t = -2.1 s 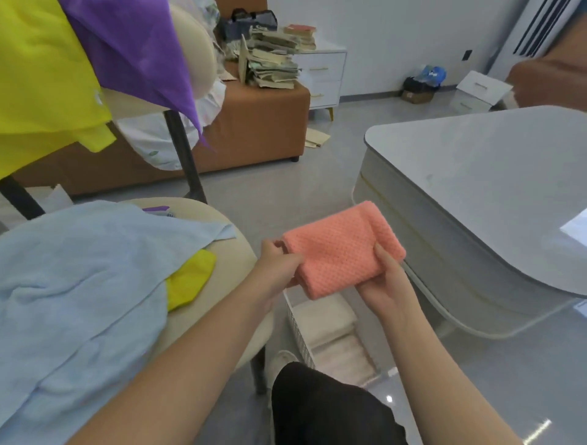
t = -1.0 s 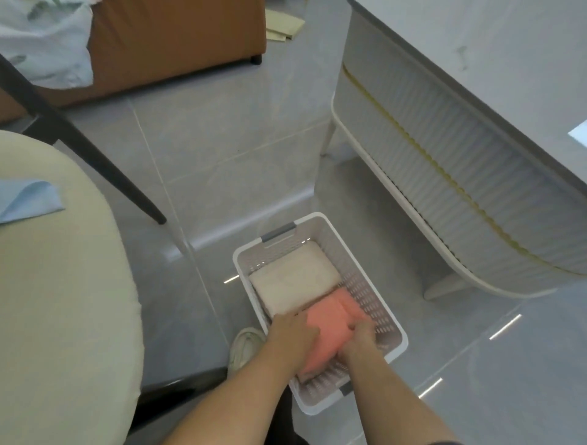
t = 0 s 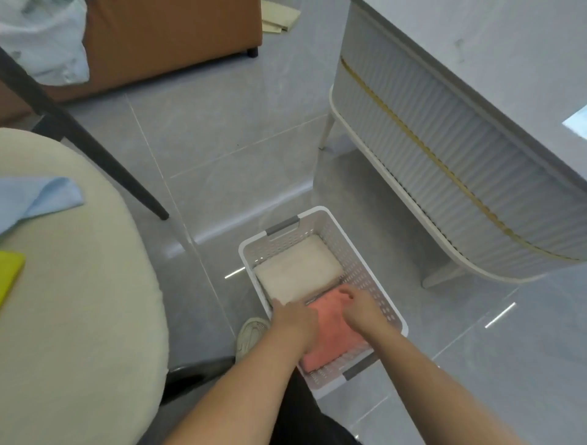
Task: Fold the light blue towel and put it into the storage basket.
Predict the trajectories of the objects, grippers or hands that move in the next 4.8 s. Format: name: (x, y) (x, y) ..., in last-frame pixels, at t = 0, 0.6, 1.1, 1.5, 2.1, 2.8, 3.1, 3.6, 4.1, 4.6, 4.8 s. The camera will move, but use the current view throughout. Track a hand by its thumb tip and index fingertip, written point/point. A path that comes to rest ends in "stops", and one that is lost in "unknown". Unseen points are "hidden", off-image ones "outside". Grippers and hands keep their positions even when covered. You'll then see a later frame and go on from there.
light blue striped towel: (35, 198) (35, 198) outside (9, 304) outside (4, 318) outside outside outside hidden hidden
left hand: (308, 325)/(311, 313) outside unknown
right hand: (352, 306)/(338, 287) (40, 306)/outside outside outside unknown

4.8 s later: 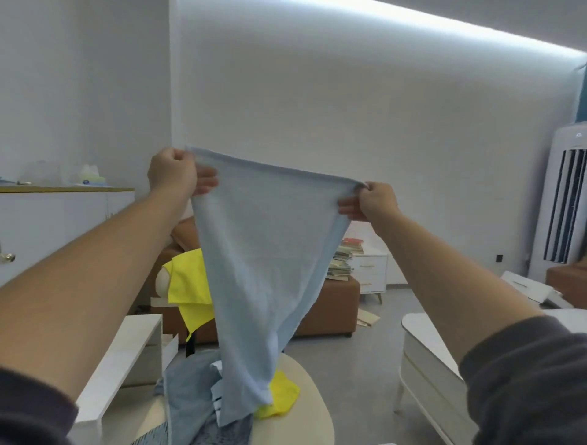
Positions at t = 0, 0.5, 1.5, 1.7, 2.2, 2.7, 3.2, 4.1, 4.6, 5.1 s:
light blue striped towel: (261, 266) (255, 228) (252, 280) (251, 307) (245, 404) (244, 412) (242, 414) (239, 394) (233, 393) (237, 389)
left hand: (184, 151)/(191, 159) (167, 45)/(175, 59) (223, 185)/(221, 194) (213, 218)/(214, 223) (185, 370)/(186, 362) (177, 432)/outside (178, 437)/outside (186, 394)/(184, 402) (270, 395)/(274, 391) (271, 378)/(271, 388)
right hand: (362, 189)/(350, 193) (362, 93)/(346, 95) (305, 204)/(301, 195) (300, 231)/(295, 225) (320, 379)/(311, 378) (316, 431)/(306, 432) (310, 440)/(300, 440) (295, 388)/(292, 377) (280, 377)/(280, 368) (288, 375)/(287, 362)

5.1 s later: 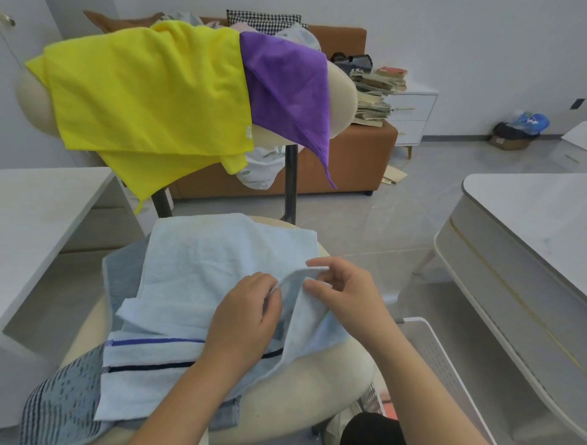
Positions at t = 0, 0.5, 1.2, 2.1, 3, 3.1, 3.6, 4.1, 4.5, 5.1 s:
light blue striped towel: (216, 307) (215, 305) (214, 307) (237, 292) (235, 299) (235, 298) (234, 299) (211, 161) (142, 356) (229, 264)
left hand: (275, 287)/(275, 305) (274, 285)/(283, 295) (286, 283)/(278, 304) (252, 324)/(224, 340) (131, 302)/(119, 310) (128, 300)/(112, 312) (115, 286)/(117, 287) outside unknown
right hand: (305, 283)/(305, 262) (303, 295)/(305, 261) (298, 279)/(302, 282) (333, 250)/(337, 254) (343, 258)/(346, 260) (342, 257)/(345, 261) (343, 254)/(338, 255) (473, 57)/(468, 70) unknown

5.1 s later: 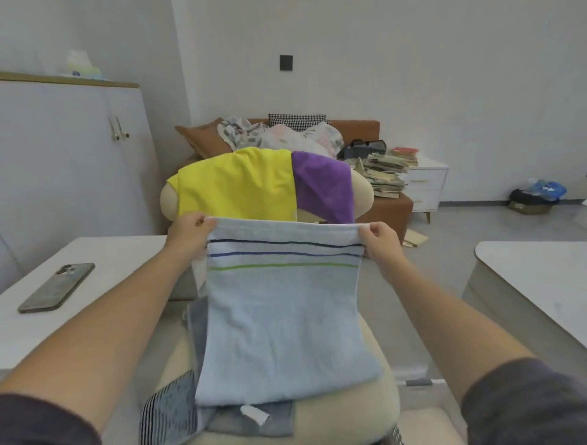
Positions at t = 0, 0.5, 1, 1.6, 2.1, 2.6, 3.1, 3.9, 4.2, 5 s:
light blue striped towel: (284, 312) (289, 353) (290, 353) (288, 348) (289, 353) (288, 354) (286, 357) (285, 355) (296, 351) (312, 350)
left hand: (216, 217)/(215, 229) (206, 363)/(207, 367) (207, 336)/(211, 338) (211, 317)/(212, 315) (198, 405)/(198, 403) (230, 382)/(236, 376) (274, 339)/(264, 312) (230, 333)/(228, 341) (245, 314)/(253, 318) (282, 323)/(275, 292)
right hand: (362, 227)/(360, 232) (388, 344)/(385, 342) (381, 329)/(378, 326) (379, 308)/(375, 303) (393, 376)/(390, 369) (381, 360)/(358, 344) (293, 342)/(297, 316) (267, 341)/(273, 311) (270, 331)/(266, 313) (301, 336)/(292, 342)

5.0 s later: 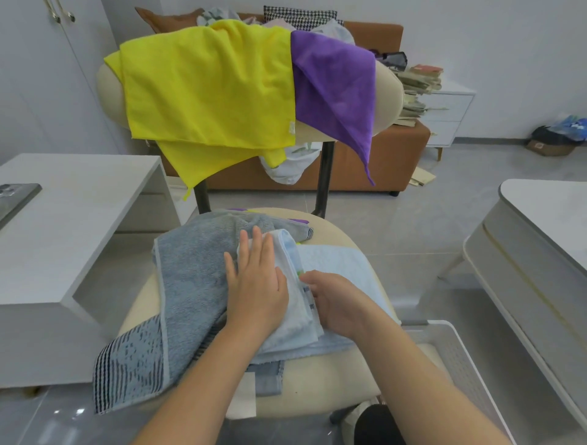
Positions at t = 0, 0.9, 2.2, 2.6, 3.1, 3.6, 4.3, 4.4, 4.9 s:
light blue striped towel: (307, 295) (311, 297) (359, 290) (367, 313) (329, 355) (321, 265) (475, 283) (489, 308) (451, 413)
left hand: (272, 263)/(264, 225) (257, 259)/(231, 237) (335, 261)/(322, 258) (348, 288)/(335, 249) (303, 301)/(277, 288) (292, 285)/(292, 279) (434, 290)/(405, 270) (442, 308)/(408, 287) (419, 399)/(406, 379)
right hand: (295, 280)/(284, 285) (286, 287)/(285, 244) (367, 268)/(370, 285) (372, 252)/(356, 251) (330, 293)/(314, 285) (354, 238)/(346, 239) (512, 280)/(498, 280) (524, 312)/(507, 308) (469, 423)/(466, 422)

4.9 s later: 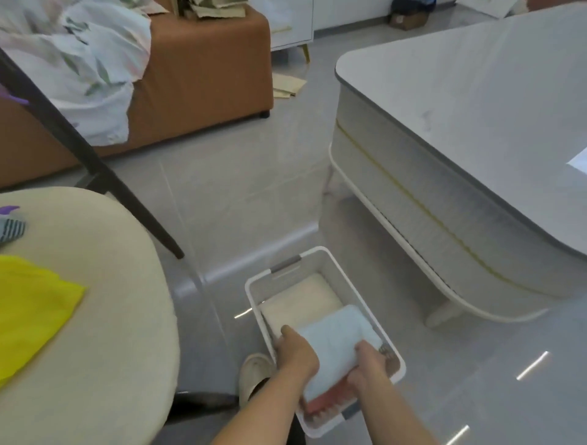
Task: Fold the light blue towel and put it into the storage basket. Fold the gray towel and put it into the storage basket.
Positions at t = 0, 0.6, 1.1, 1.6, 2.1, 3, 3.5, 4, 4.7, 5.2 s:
light blue striped towel: (335, 347) (330, 359) (322, 364) (320, 375) (320, 375) (320, 375) (320, 375) hidden hidden hidden
gray patterned towel: (9, 229) (9, 229) (9, 229) (9, 229) (9, 229) outside outside outside outside outside
left hand: (298, 352)/(286, 333) (301, 379)/(308, 368) (305, 401)/(319, 381) (281, 340)/(291, 324) outside outside outside outside unknown
right hand: (354, 347)/(355, 343) (360, 354)/(372, 347) (339, 364)/(335, 343) (326, 321)/(325, 288) (15, 366)/(18, 310) outside outside outside unknown

